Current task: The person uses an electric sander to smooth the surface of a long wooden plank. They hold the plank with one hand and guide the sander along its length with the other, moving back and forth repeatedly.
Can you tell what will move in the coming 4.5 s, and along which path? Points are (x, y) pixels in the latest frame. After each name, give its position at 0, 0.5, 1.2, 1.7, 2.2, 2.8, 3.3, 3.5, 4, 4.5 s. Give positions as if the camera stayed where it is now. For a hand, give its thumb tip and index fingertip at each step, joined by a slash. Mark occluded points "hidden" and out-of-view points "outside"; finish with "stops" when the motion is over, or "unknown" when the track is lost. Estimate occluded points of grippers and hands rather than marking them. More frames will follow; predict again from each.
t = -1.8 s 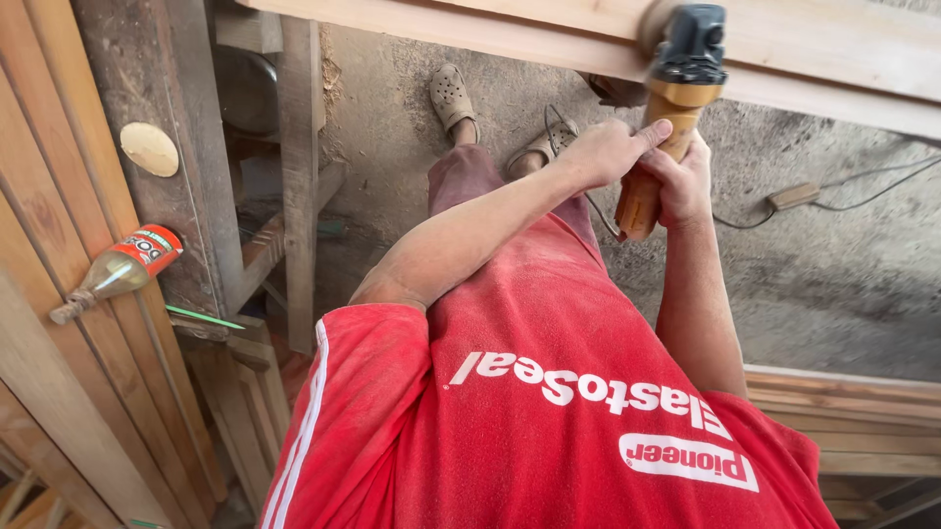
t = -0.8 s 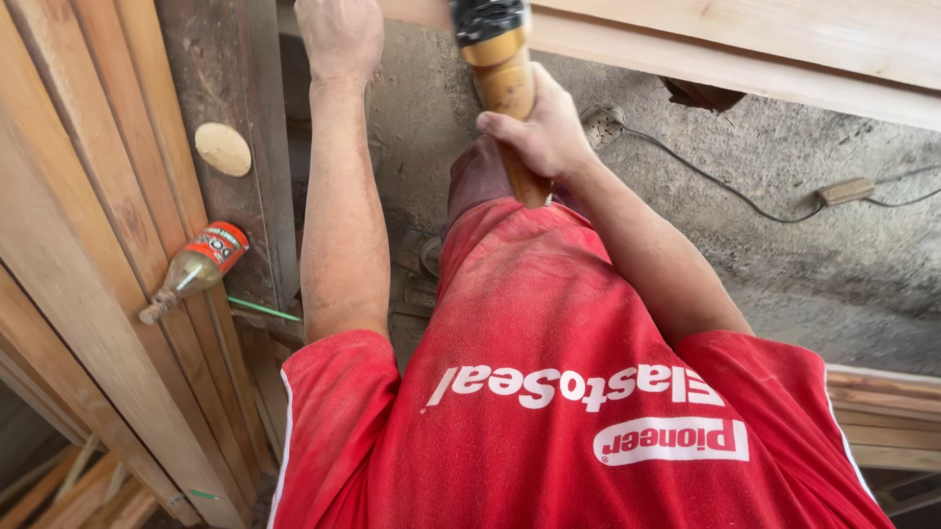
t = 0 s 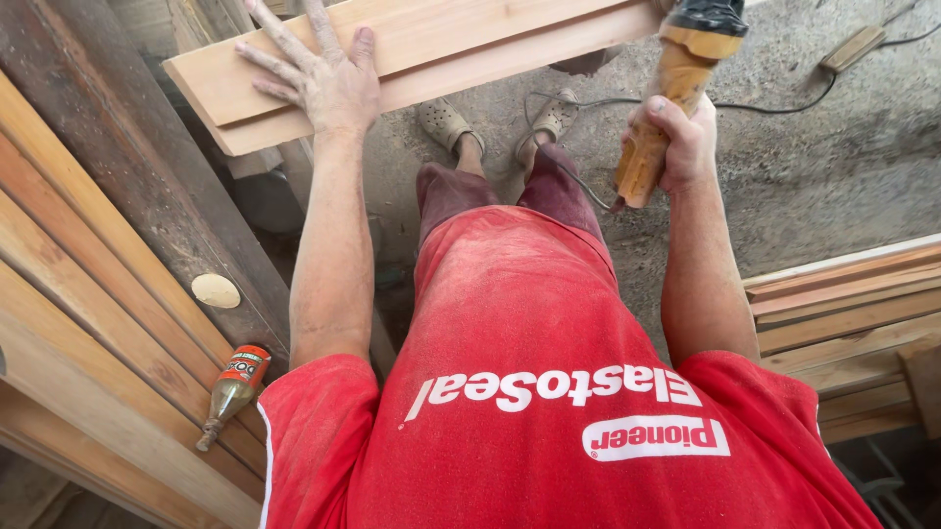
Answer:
yellow and black electric sander: (681, 76) (694, 78) (819, 46) (647, 63) (312, 149) (357, 136) (576, 114) (621, 111) (662, 101) (645, 109)
left hand: (368, 35)/outside (378, 22)/outside (395, 42)/(315, 5) (335, 98)/(270, 81) (213, 164)/(195, 152) (230, 142)/(187, 121) (413, 103)/(344, 51) (457, 123)/(409, 51) (466, 92)/(421, 23) (395, 58)/outside
right hand: (650, 103)/(654, 90) (666, 115)/(671, 89) (786, 68)/(782, 51) (623, 105)/(622, 86) (328, 198)/(328, 160) (356, 186)/(360, 143) (553, 156)/(563, 127) (596, 144)/(604, 123) (635, 129)/(645, 103) (618, 147)/(630, 118)

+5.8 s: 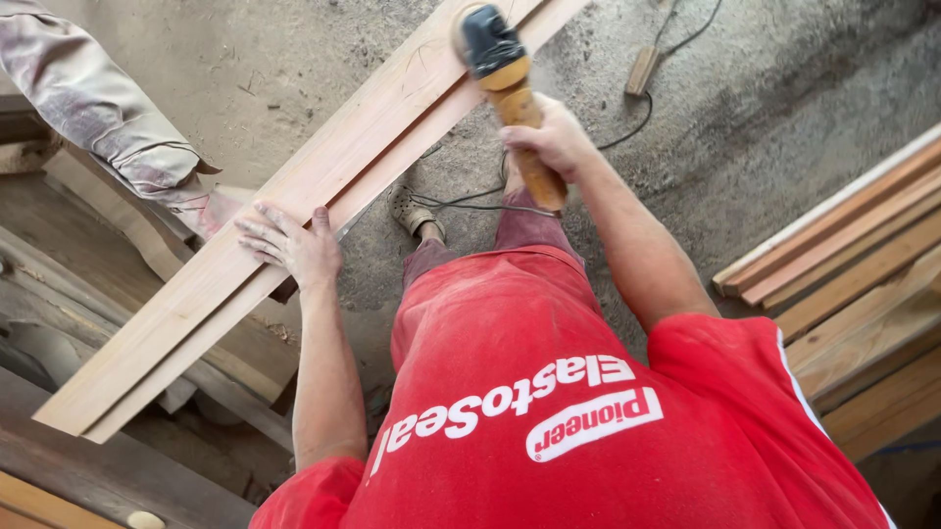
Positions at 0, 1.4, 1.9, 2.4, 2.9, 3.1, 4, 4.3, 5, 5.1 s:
yellow and black electric sander: (512, 97) (443, 130) (325, 238) (460, 114) (606, 53) (642, 39) (689, 27) (578, 84) (572, 79) (531, 110)
left hand: (321, 209)/(253, 210) (225, 250)/(184, 259) (208, 252)/(190, 249) (255, 223)/(217, 212) (361, 165)/(298, 143) (370, 182)/(302, 149) (374, 196)/(308, 158) (375, 196)/(308, 159) (376, 202)/(305, 167) (373, 202)/(304, 168)
right hand: (501, 136)/(503, 110) (431, 162)/(439, 145) (341, 270)/(338, 239) (447, 138)/(458, 121) (599, 25)/(596, 8) (628, 6)/outside (669, 41)/(669, 20) (577, 116)/(577, 87) (566, 113)/(565, 86) (534, 145)/(530, 114)

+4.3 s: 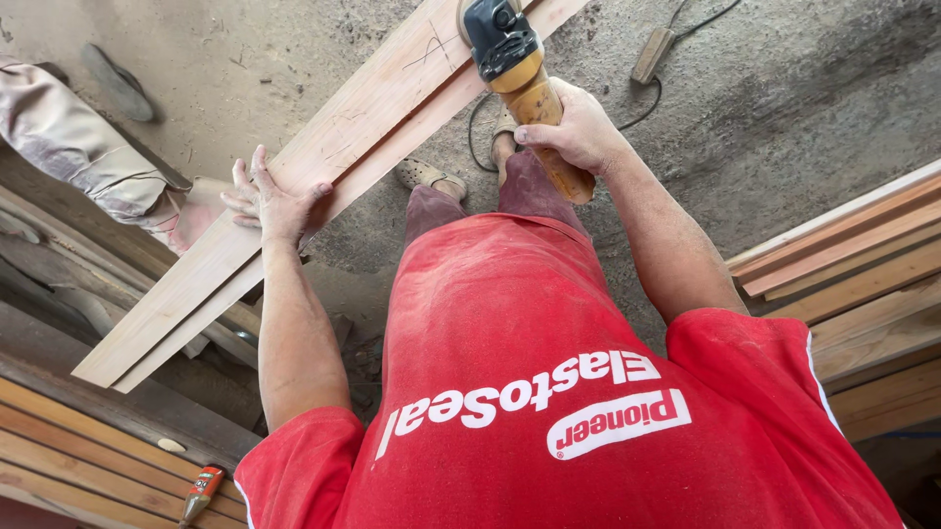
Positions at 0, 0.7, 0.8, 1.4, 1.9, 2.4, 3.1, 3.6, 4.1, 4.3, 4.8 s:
yellow and black electric sander: (528, 94) (524, 87) (480, 118) (463, 129) (461, 126) (373, 187) (279, 252) (206, 329) (202, 347) (207, 343) (271, 268)
left hand: (333, 191)/(262, 151) (334, 198)/(259, 160) (331, 198)/(258, 161) (298, 184)/(246, 176) (222, 241)/(169, 266) (228, 249)/(174, 268) (293, 286)/(309, 265) (209, 346)/(253, 312) (205, 367)/(249, 330) (202, 361)/(248, 327) (268, 285)/(313, 261)
right hand: (523, 131)/(530, 95) (515, 125)/(519, 93) (482, 157)/(481, 121) (452, 162)/(459, 132) (443, 150)/(453, 126) (379, 219)/(381, 188) (297, 285)/(296, 257) (230, 359)/(223, 334) (224, 376)/(217, 349) (225, 373)/(218, 344) (286, 304)/(275, 273)

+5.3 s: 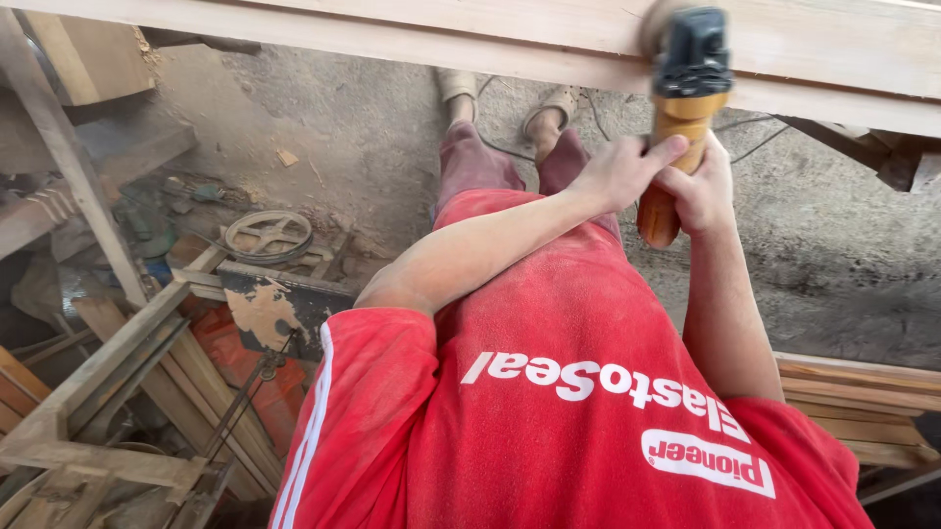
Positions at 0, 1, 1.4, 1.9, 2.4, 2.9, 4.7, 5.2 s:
yellow and black electric sander: (682, 121) (745, 79) (811, 104) (765, 109) (705, 106) (803, 150) (647, 83) (659, 94)
left hand: (682, 145)/(666, 161) outside outside outside outside outside unknown
right hand: (657, 171)/(665, 135) (712, 111)/(716, 91) (777, 117)/(769, 109) (736, 126)/(738, 109) (682, 140)/(689, 115) (775, 156)/(767, 144) (622, 120)/(626, 93) (632, 129)/(641, 106)

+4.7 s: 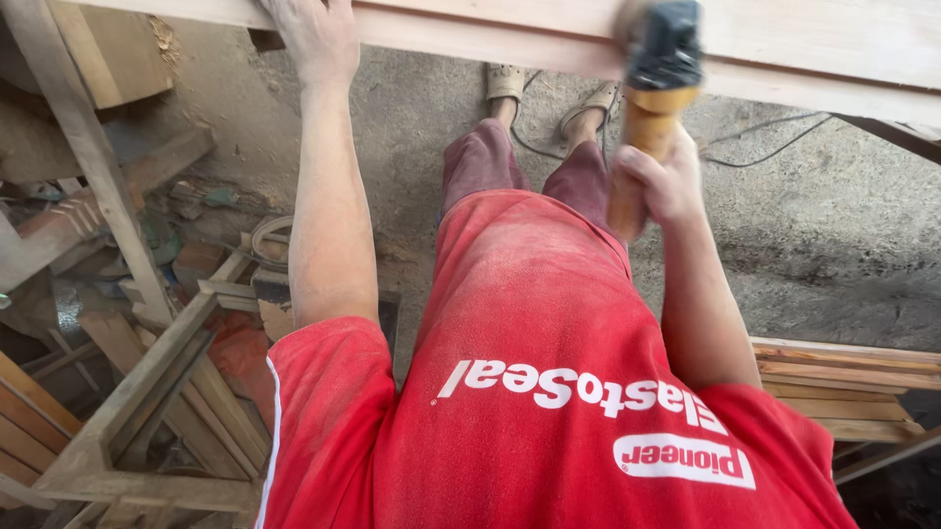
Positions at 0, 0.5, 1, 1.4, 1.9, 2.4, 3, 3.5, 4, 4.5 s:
yellow and black electric sander: (653, 115) (665, 126) (523, 68) (581, 77) (821, 159) (906, 234) (921, 242) outside (917, 240) outside
right hand: (625, 152)/(631, 123) (635, 161)/(646, 136) (508, 118)/(520, 76) (561, 131)/(580, 93) (788, 183)/(793, 163) (885, 240)/(890, 217) (889, 258)/(894, 234) outside (887, 267)/(898, 241) outside

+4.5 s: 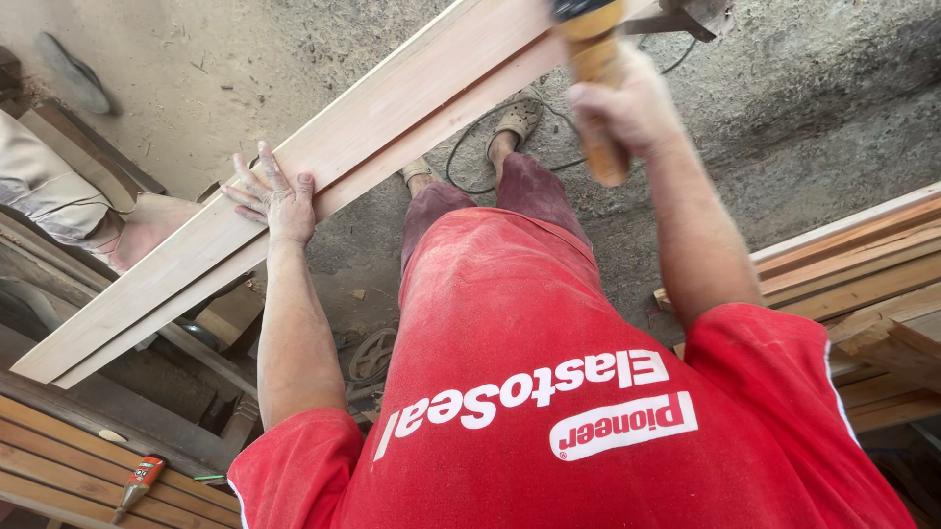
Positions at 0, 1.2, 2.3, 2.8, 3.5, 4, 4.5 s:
yellow and black electric sander: (595, 53) (511, 104) (329, 183) (281, 201) (488, 95) (628, 65) (809, 113)
long pale wooden plank: (375, 121) (375, 121) (375, 121) (375, 121) (375, 121) (375, 121) (393, 38)
left hand: (312, 171)/(265, 145) (309, 177)/(264, 151) (194, 245)/(146, 250) (209, 239)/(143, 248) (332, 235)/(338, 224) (567, 227)/(609, 208) (385, 9)/outside
right hand: (577, 91)/(585, 60) (499, 145)/(510, 111) (331, 220)/(332, 188) (297, 239)/(298, 212) (471, 116)/(475, 92) (611, 114)/(583, 81) (829, 114)/(787, 100)

